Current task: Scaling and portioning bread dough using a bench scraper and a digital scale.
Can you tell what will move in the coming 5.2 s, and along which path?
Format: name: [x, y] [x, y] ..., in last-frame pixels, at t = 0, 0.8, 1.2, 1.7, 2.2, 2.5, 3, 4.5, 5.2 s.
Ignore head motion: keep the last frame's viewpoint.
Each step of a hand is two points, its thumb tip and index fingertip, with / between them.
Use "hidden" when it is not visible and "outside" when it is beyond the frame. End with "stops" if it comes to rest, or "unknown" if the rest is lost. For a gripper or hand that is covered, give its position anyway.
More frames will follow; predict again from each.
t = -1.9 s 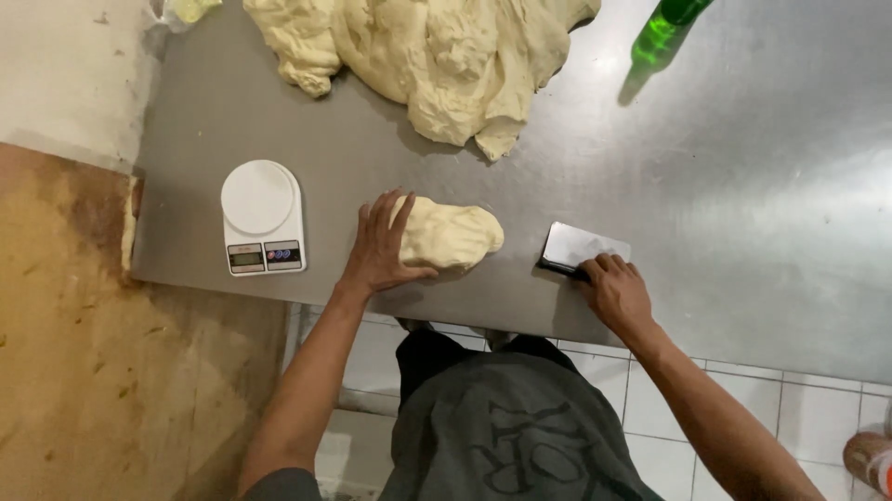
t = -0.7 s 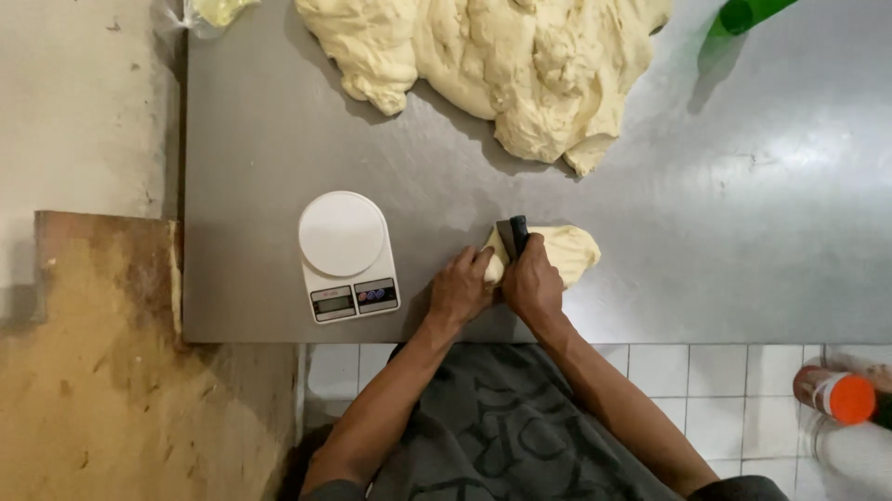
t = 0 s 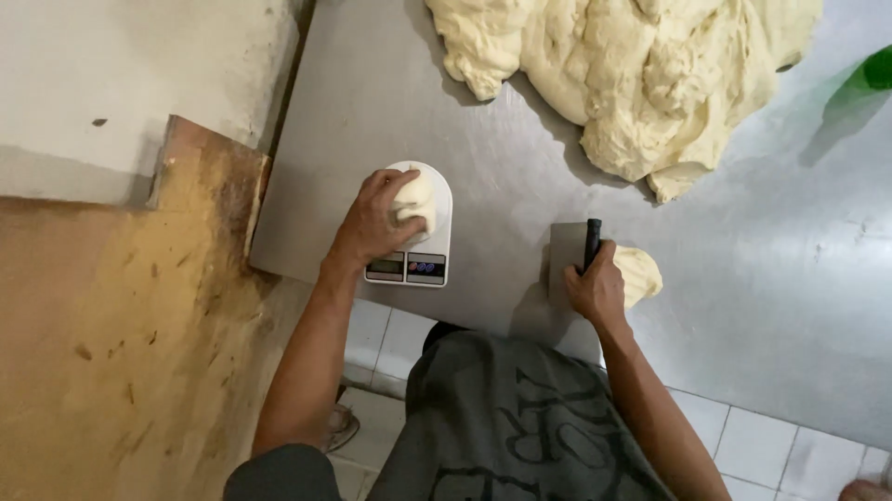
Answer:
metal bench scraper with black handle: [574, 256] [608, 266] [587, 263] [588, 262] [516, 252] [444, 211] [408, 212] [586, 279] [567, 272]
oblong lump of dough: [630, 276] [588, 248] [611, 249] [609, 253] [582, 254] stops
small dough portion: [413, 203] [397, 177] stops
left hand: [426, 228]/[415, 176] [566, 287]/[559, 273] [561, 282]/[551, 275] [554, 287]/[550, 275] [396, 211]/[409, 192] [399, 215]/[399, 204] [382, 226]/[379, 217] [556, 278]/[554, 267] [424, 202]/[414, 186]
right hand: [571, 268]/[597, 252] [602, 275]/[630, 249] [590, 279]/[604, 250] [591, 283]/[609, 256] [514, 259]/[536, 228] [448, 226]/[465, 193] [407, 227]/[427, 199] [578, 282]/[606, 269] [560, 276]/[584, 260]

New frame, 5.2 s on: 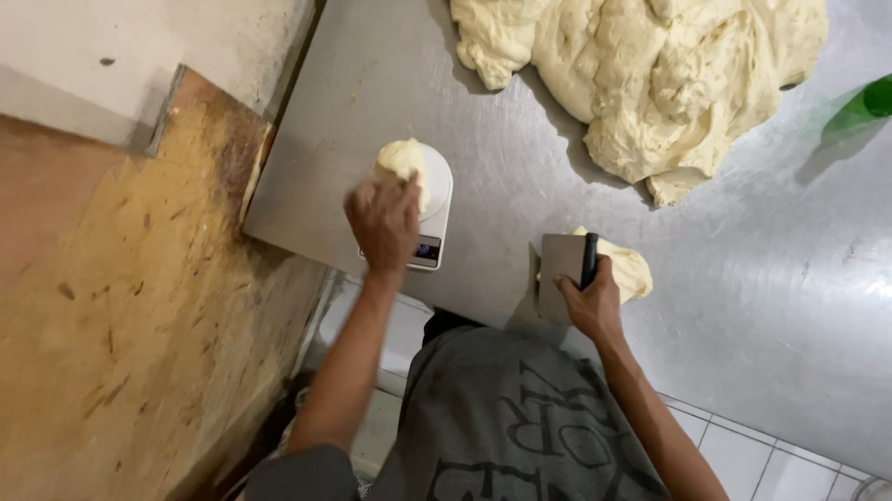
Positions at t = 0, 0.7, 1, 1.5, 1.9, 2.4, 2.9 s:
metal bench scraper with black handle: [567, 273] [596, 275] [590, 275] [564, 252] [557, 270] [689, 296] [690, 320]
oblong lump of dough: [619, 267] [619, 267] [619, 267] [619, 267] [619, 267] [614, 267] [643, 272]
left hand: [428, 197]/[419, 179] [553, 278]/[550, 263] [556, 275]/[557, 263] [540, 274]/[539, 265] [420, 201]/[410, 181] [573, 313]/[586, 235] [623, 311]/[640, 250]
right hand: [560, 276]/[585, 262] [585, 277]/[608, 267] [579, 283]/[608, 271] [556, 275]/[582, 262] [548, 277]/[574, 261] [687, 292]/[700, 291] [689, 318]/[707, 324]

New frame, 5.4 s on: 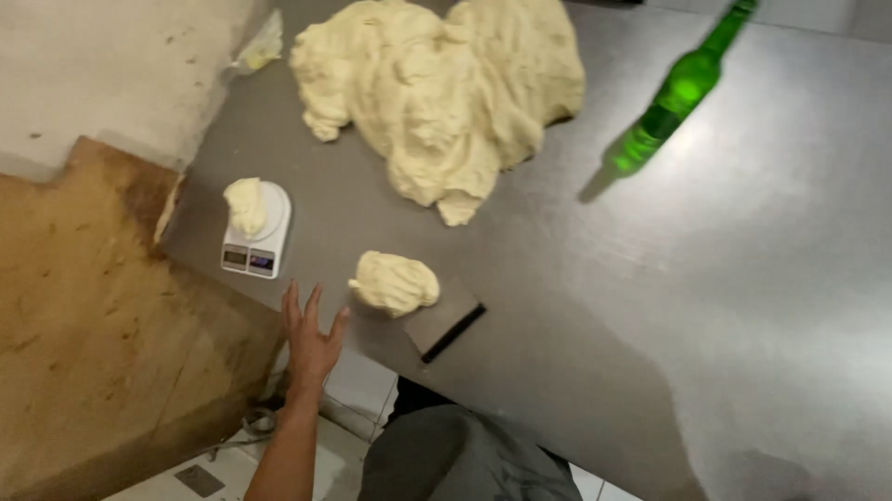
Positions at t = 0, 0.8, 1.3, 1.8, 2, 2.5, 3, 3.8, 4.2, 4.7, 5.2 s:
metal bench scraper with black handle: [445, 323] [445, 323] [445, 323] [445, 323] [445, 323] [445, 323] [445, 323] [445, 323] [499, 363] [482, 326] [411, 272]
oblong lump of dough: [394, 283] [394, 283] [394, 283] [394, 283] [394, 283] [394, 283] [394, 283] [394, 283] [442, 315] [433, 296] [445, 293]
small dough portion: [245, 205] [241, 231] [248, 218] [316, 257] [369, 273] [494, 378] outside hidden hidden hidden hidden
round dough ball: hidden [365, 229] [377, 209] stops
left hand: [349, 308]/[321, 282] [285, 257]/[261, 219] [234, 184]/[243, 202] [287, 243]/[337, 242] [352, 260]/[377, 252] [501, 325]/[505, 335] [700, 486]/[707, 428] [508, 366]/[495, 336] [439, 346]/[417, 275] [433, 335]/[444, 271] [423, 312]/[432, 272]

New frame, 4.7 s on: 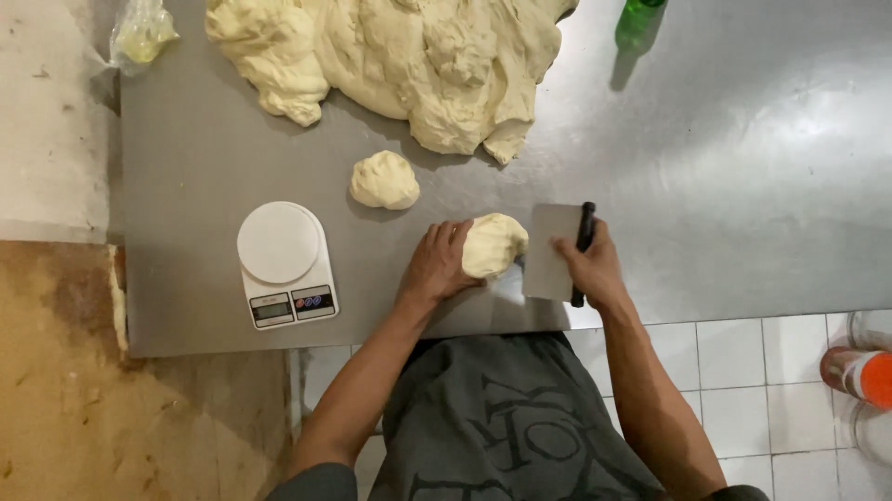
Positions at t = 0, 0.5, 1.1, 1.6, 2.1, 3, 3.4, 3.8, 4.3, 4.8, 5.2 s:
metal bench scraper with black handle: [560, 252] [474, 229] [461, 239] [479, 252] [480, 263] [425, 262] [455, 261] [465, 272] [419, 269] [258, 254] [246, 245]
oblong lump of dough: [488, 246] [493, 242] [511, 235] [463, 241] [473, 237] [483, 238] [422, 269] [425, 251] [293, 325] stops
small dough portion: hidden hidden [239, 240] [193, 249] stops
left hand: [483, 288]/[472, 222] [462, 271]/[457, 228] [293, 261]/[255, 201] [476, 299]/[448, 265] [460, 275]/[452, 265] [265, 233]/[253, 227] [419, 276]/[413, 256] [439, 263]/[435, 253] [296, 241]/[271, 240] [244, 256]/[235, 249] [269, 276]/[265, 272]
right hand: [564, 234]/[580, 226] [469, 239]/[493, 226] [468, 240]/[486, 217] [491, 237]/[498, 221] [492, 263]/[511, 219] [428, 260]/[446, 226] [456, 250]/[469, 234] [466, 260]/[489, 235] [419, 264]/[443, 222] [278, 254]/[276, 201] [266, 250]/[265, 197]

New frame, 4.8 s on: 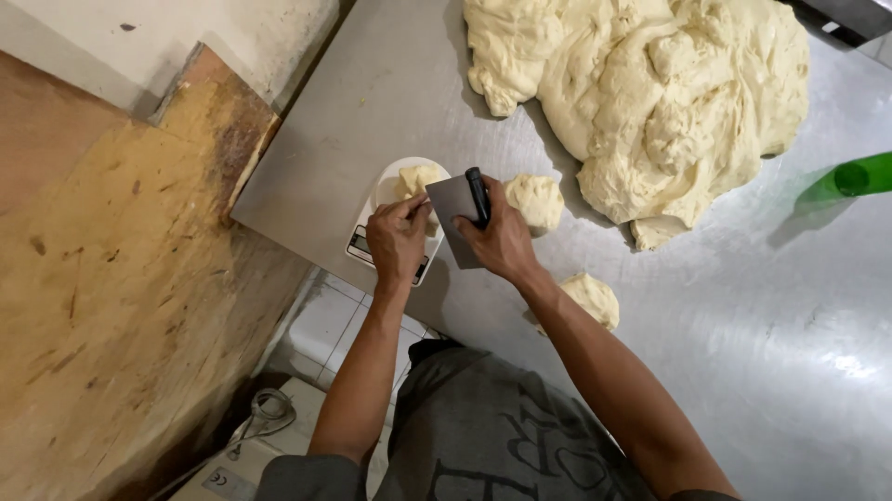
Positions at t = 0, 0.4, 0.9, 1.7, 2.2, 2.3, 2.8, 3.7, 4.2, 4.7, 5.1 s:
metal bench scraper with black handle: [459, 213] [448, 200] [660, 252] [636, 360] outside outside outside [758, 496] [619, 322] [606, 317] [597, 316]
oblong lump of dough: [588, 301] [588, 301] [601, 303] [573, 336] [573, 336] [573, 336] [573, 336] [573, 336] [593, 324] [569, 305] [421, 199]
small dough portion: [417, 186] [417, 186] [417, 186] [436, 208] [666, 336] [753, 412] outside hidden hidden hidden hidden
left hand: [430, 206]/[424, 196] [446, 234]/[442, 228] [576, 325]/[585, 300] [424, 218]/[398, 176] [618, 332]/[616, 302] [670, 372]/[666, 342] outside [570, 351]/[567, 296] [580, 349]/[594, 301] [569, 326]/[572, 287] [437, 228]/[437, 181]
right hand: [460, 221]/[484, 179] [447, 211]/[473, 169] [642, 237]/[679, 229] [643, 347]/[661, 341] outside outside outside [756, 484]/[776, 477] [617, 321]/[649, 300] [599, 305]/[630, 299] [604, 306]/[621, 299]

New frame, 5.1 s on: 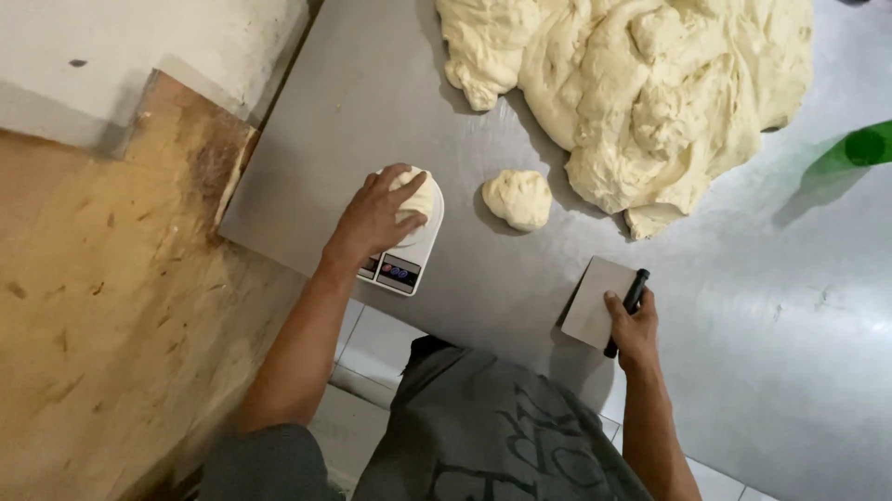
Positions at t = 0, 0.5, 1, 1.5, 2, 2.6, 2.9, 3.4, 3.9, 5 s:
metal bench scraper with black handle: [604, 305] [584, 306] [590, 316] [482, 266] [424, 237] [459, 220] [654, 271] [599, 326] [472, 266] [640, 345]
oblong lump of dough: [411, 198] [380, 204] [380, 204] [366, 192] [371, 198] [368, 202] [368, 202] [368, 202] [369, 196] [401, 213]
thin dough scrap: hidden hidden hidden hidden [520, 311] [520, 311] [520, 311] [546, 309] [545, 312] [565, 325]
tiny dough trimming: hidden hidden hidden hidden [392, 212] [495, 285] [574, 297] hidden hidden hidden
left hand: [431, 226]/[428, 180] [532, 331]/[545, 297] [536, 305]/[563, 286] [387, 219]/[396, 206] [389, 222]/[389, 208] [480, 288]/[487, 269] [563, 304]/[576, 286] [560, 308]/[563, 300] [397, 220]/[392, 209] [550, 337]/[565, 318]
right hand: [609, 294]/[627, 286] [590, 291]/[594, 294] [599, 303]/[591, 299] [478, 257]/[494, 241] [411, 230]/[437, 218] [434, 222]/[451, 215] [647, 259]/[673, 258] [600, 314]/[620, 312] [466, 253]/[490, 238] [645, 332]/[664, 333]

